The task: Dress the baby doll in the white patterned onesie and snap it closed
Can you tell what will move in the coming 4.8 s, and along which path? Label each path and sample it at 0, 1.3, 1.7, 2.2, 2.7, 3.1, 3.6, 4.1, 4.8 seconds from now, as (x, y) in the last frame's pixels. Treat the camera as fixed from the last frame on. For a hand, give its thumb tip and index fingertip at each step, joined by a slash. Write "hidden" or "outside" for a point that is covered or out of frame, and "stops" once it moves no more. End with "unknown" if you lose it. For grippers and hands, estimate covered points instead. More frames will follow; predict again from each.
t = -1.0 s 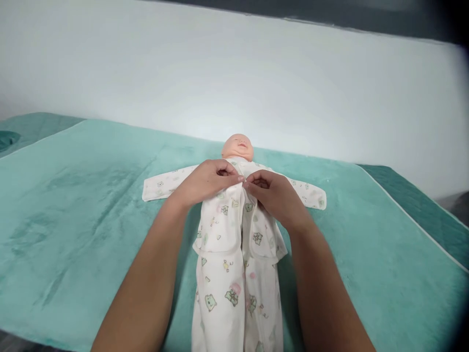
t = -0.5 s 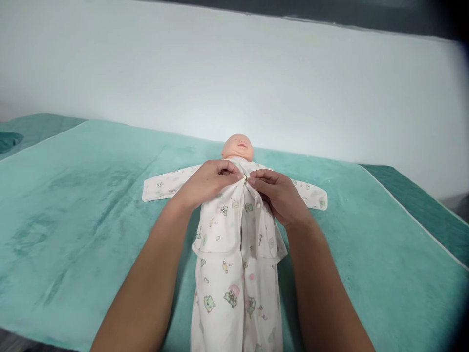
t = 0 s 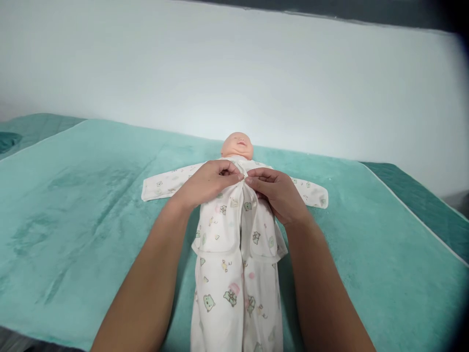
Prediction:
left hand: (246, 176)/(238, 185) (241, 187)/(236, 189) (242, 213)/(235, 213) (240, 206)/(235, 213) (243, 204)/(238, 209) (245, 204)/(240, 207) (248, 208)/(240, 206) (243, 208)/(236, 202) (239, 212)/(228, 203)
right hand: (248, 178)/(246, 178) (240, 188)/(257, 201) (246, 214)/(262, 226) (243, 200)/(253, 217) (246, 199)/(253, 217) (245, 201)/(248, 213) (243, 212)/(244, 207) (243, 216)/(242, 205) (240, 217)/(238, 203)

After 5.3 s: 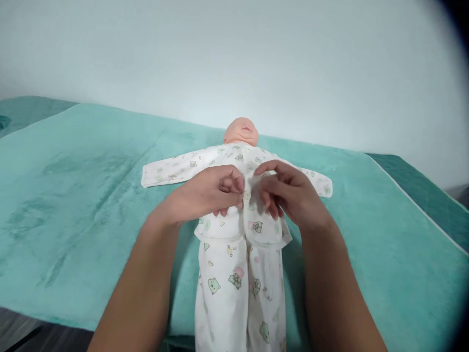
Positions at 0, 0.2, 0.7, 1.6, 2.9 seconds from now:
white bear-patterned baby outfit: (242, 217) (243, 217) (243, 225) (240, 208) (257, 258)
left hand: (241, 200)/(243, 194) (217, 199)/(219, 198) (200, 249)/(205, 242) (147, 173)/(147, 155) outside
right hand: (262, 179)/(257, 176) (274, 178)/(270, 167) (285, 247)/(275, 231) (329, 184)/(328, 174) outside

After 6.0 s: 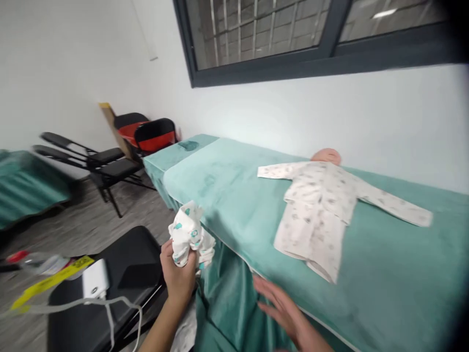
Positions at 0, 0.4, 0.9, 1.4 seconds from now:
white bear-patterned baby outfit: (320, 205) (320, 205) (320, 205) (314, 195)
crumpled white garment with teal prints: (191, 236) (299, 219) (456, 244) (455, 221)
left hand: (192, 247)/(185, 243) (284, 227)/(281, 212) (302, 174)/(300, 173) (323, 156)/(334, 156)
right hand: (267, 347)/(259, 283) (284, 243)/(300, 206) (468, 265)/outside (344, 157)/(337, 154)

